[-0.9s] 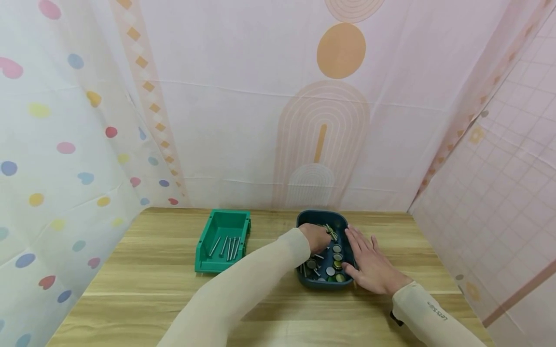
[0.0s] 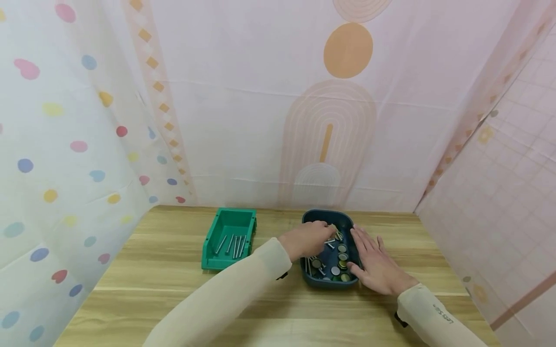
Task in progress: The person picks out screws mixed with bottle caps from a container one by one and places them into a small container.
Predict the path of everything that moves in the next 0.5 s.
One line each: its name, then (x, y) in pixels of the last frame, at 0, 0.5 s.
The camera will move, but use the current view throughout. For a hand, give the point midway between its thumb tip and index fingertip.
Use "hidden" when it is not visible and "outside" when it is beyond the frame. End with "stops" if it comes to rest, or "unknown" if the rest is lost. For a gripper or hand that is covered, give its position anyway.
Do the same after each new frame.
long silver screw: (331, 238) (315, 235)
left hand: (316, 240) (305, 235)

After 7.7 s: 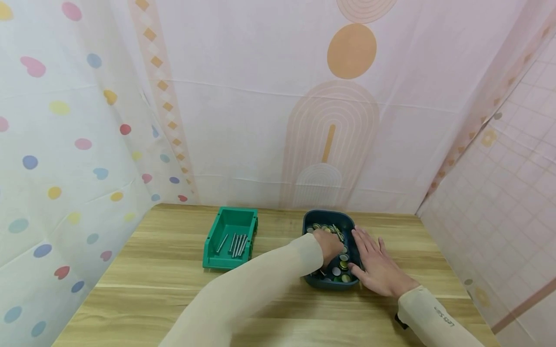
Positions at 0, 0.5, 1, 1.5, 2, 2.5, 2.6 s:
left hand: (315, 260) (317, 259) (323, 254) (325, 253) (331, 246) (323, 243) (318, 242)

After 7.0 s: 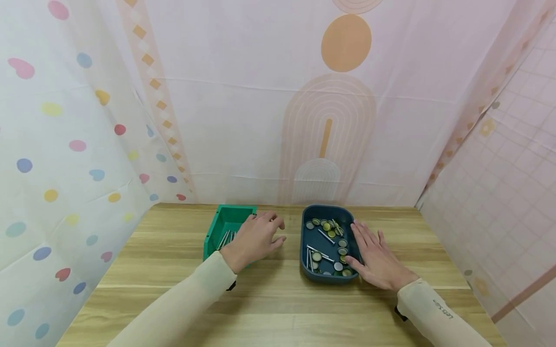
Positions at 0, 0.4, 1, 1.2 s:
left hand: (271, 234) (287, 238) (304, 256) (304, 262)

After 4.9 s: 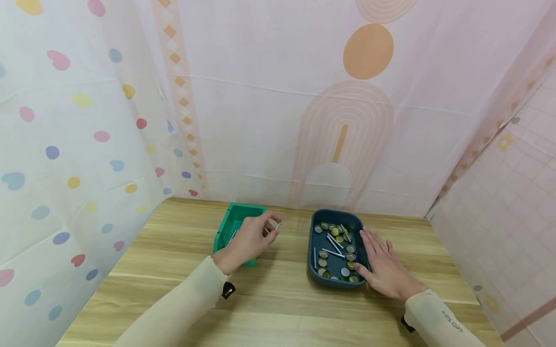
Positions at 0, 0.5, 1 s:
long silver screw: (277, 227) (264, 223) (250, 223)
left hand: (267, 226) (255, 224) (241, 221)

